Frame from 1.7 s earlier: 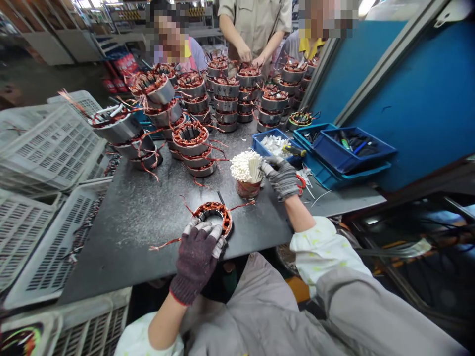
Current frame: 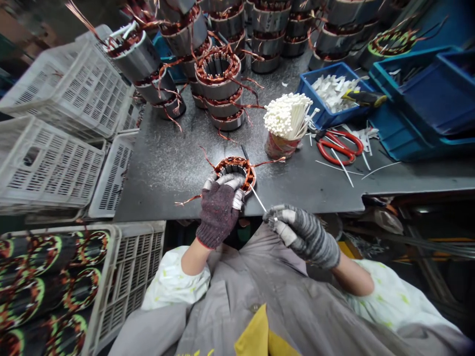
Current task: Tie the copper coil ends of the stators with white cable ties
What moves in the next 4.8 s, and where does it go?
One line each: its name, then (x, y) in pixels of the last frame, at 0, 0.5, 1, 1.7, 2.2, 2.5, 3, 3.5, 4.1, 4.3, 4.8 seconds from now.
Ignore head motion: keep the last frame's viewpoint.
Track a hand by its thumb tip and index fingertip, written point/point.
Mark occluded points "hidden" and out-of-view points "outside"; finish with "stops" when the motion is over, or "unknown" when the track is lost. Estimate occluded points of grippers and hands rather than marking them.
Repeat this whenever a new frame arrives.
copper-wound stator: (235, 177) (236, 177) (235, 176) (234, 175) (233, 176) (234, 177) (234, 177) (234, 177) (245, 184) (247, 188) (239, 184)
white cable tie: (258, 200) (257, 202) (255, 198) (244, 185) (247, 191) (250, 192) (249, 196) (275, 200) (276, 180) (277, 173) (278, 158)
left hand: (239, 192)/(243, 182) (238, 188)/(240, 179) (238, 186)/(237, 179) (238, 185)/(234, 174) (246, 194)/(251, 181) (245, 196)/(249, 184) (247, 199)/(252, 187) (248, 197)/(252, 185) (251, 209)/(256, 200) (243, 209)/(247, 198) (242, 206)/(250, 197)
right hand: (276, 222)/(266, 223) (273, 220)/(265, 224) (271, 221)/(264, 227) (253, 198)/(249, 197) (250, 191)/(250, 190) (253, 193)/(253, 192) (252, 193)/(248, 189) (265, 185)/(262, 193) (264, 178)/(256, 188) (266, 196)/(259, 186) (253, 185)/(249, 181)

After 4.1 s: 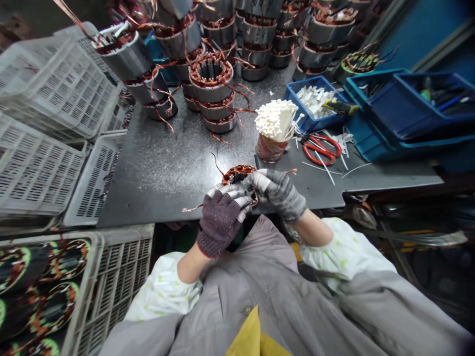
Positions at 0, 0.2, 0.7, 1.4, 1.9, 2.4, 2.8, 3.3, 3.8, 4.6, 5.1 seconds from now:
copper-wound stator: (240, 185) (242, 189) (234, 185) (228, 176) (229, 176) (228, 178) (229, 176) (228, 176) (228, 174) (227, 179) (222, 183)
white cable tie: (269, 181) (270, 174) (270, 160) (249, 140) (250, 141) (251, 150) (252, 149) (252, 148) (251, 148) (250, 149) (219, 140)
white cable tie: hidden hidden hidden (303, 132) (248, 198) (237, 183) (243, 191) (243, 190) (259, 175) (266, 186) (257, 154)
left hand: (246, 209)/(251, 200) (238, 209)/(242, 199) (237, 206)/(245, 198) (235, 193)/(239, 182) (235, 194)/(237, 188) (237, 188)/(230, 174) (238, 191)/(239, 185) (240, 195)/(243, 185) (242, 192)/(241, 184) (220, 200)/(226, 190) (230, 199)/(233, 191)
right hand: (259, 178)/(251, 188) (260, 196)/(253, 187) (248, 185)/(243, 182) (330, 121)/(328, 124) (264, 218)/(254, 222) (250, 201)/(249, 197) (247, 190)/(250, 193) (245, 191)/(241, 190) (275, 170)/(267, 176) (236, 191)/(226, 187) (295, 131)/(291, 137)

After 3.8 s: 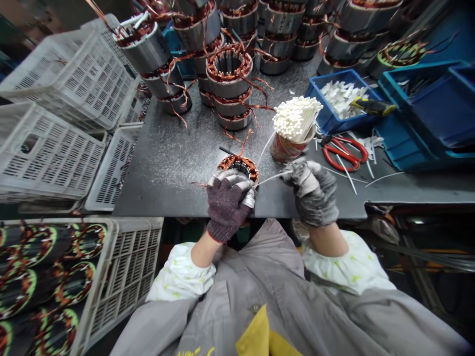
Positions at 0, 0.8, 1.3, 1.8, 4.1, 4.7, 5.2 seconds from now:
copper-wound stator: (237, 174) (236, 179) (231, 182) (230, 180) (231, 181) (232, 181) (247, 189)
white cable tie: (265, 147) (263, 149) (231, 137) (225, 131) (230, 134) (234, 134) (241, 132)
white cable tie: (272, 178) (277, 189) (270, 155) (264, 148) (265, 156) stops
white cable tie: hidden hidden hidden hidden (246, 195) (247, 193) (290, 185)
left hand: (251, 193)/(251, 185) (228, 199)/(234, 190) (239, 199)/(242, 192) (240, 198)/(245, 186) (245, 201)/(246, 191) (240, 203)/(243, 193) (254, 221)/(253, 213)
right hand: (290, 174)/(280, 179) (245, 192)/(235, 187) (315, 131)/(310, 137) unknown

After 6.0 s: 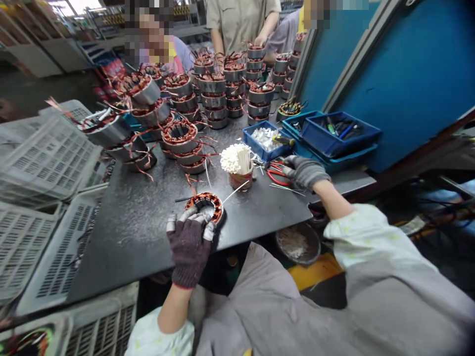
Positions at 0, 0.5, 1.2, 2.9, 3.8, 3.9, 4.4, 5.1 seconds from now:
copper-wound stator: (203, 213) (208, 214) (207, 218) (209, 221) (163, 223) (147, 215) (143, 214) (143, 214)
copper-wound stator: (180, 135) (180, 135) (180, 135) (180, 135) (180, 135) (180, 135) (178, 141) (204, 222)
red-handled scissors: (279, 172) (304, 174) (252, 219) (231, 231) (235, 198) (242, 193) stops
white cable tie: (221, 209) (202, 213) hidden hidden hidden hidden hidden hidden
left hand: (209, 227)/(207, 221) (205, 226)/(206, 225) (214, 219)/(211, 222) (185, 247)/(189, 226) (173, 228)/(172, 212) (160, 206)/(159, 191) (192, 151)/(186, 145) (192, 228)/(203, 218)
right hand: (280, 174)/(282, 170) (294, 181)/(294, 178) (251, 227)/(250, 209) (241, 239)/(241, 222) (239, 203)/(241, 194) (236, 215)/(233, 205) (238, 223)/(230, 213) (244, 195)/(241, 189)

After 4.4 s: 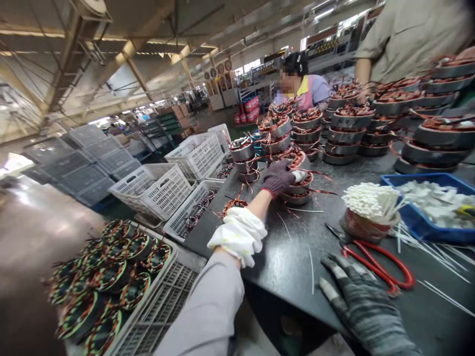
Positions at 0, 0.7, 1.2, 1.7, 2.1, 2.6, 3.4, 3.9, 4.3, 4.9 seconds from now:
copper-wound stator: (294, 164) (295, 256) (294, 254) (299, 252) (296, 254) (298, 252) (299, 252) (297, 253) (297, 252) (309, 267)
white cable tie: hidden hidden hidden hidden (418, 207) (320, 298) (310, 278) (310, 279) (309, 281) (321, 263)
left hand: (306, 178)/(300, 170) (282, 252)/(294, 249) (301, 321)/(321, 320) (295, 272)/(305, 264) (295, 277)/(307, 267) (297, 275)/(303, 265) (307, 282)/(314, 272) (309, 279)/(313, 269) (309, 281)/(313, 270) (313, 301)/(319, 293)
right hand: (331, 283)/(324, 264) (362, 258)/(357, 247) (302, 282)/(299, 265) (418, 227)/(408, 219) (461, 190)/(451, 194) outside/(330, 347) (313, 277)/(308, 272) (319, 276)/(321, 283) (330, 282)/(326, 283) unknown

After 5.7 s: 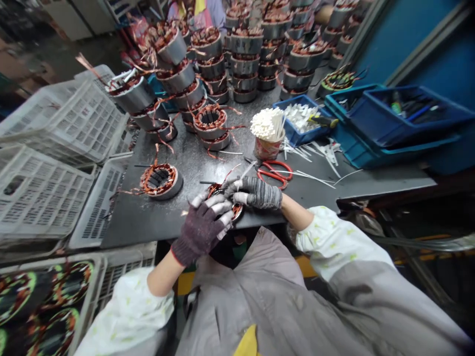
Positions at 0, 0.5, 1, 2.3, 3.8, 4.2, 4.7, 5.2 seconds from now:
copper-wound stator: (224, 203) (218, 198) (219, 198) (219, 197) (215, 199) (214, 204) (213, 201) (212, 199)
white cable tie: (246, 172) (249, 197) (249, 198) (236, 168) (228, 171) (194, 187) (230, 162) (223, 164)
white cable tie: hidden hidden (285, 128) (234, 210) hidden (236, 179) (247, 194) (247, 194)
left hand: (226, 225)/(234, 217) (223, 215)/(228, 208) (224, 216)/(229, 208) (228, 213)/(232, 202) (226, 219)/(225, 207) (211, 220)/(215, 213) (221, 216)/(223, 209) (223, 214)/(224, 208)
right hand: (234, 201)/(229, 201) (284, 112)/(285, 113) (292, 121)/(290, 125) (235, 213)/(235, 212) (228, 199)/(218, 196) (222, 206)/(220, 208) (284, 132)/(279, 137) (290, 108)/(287, 112)

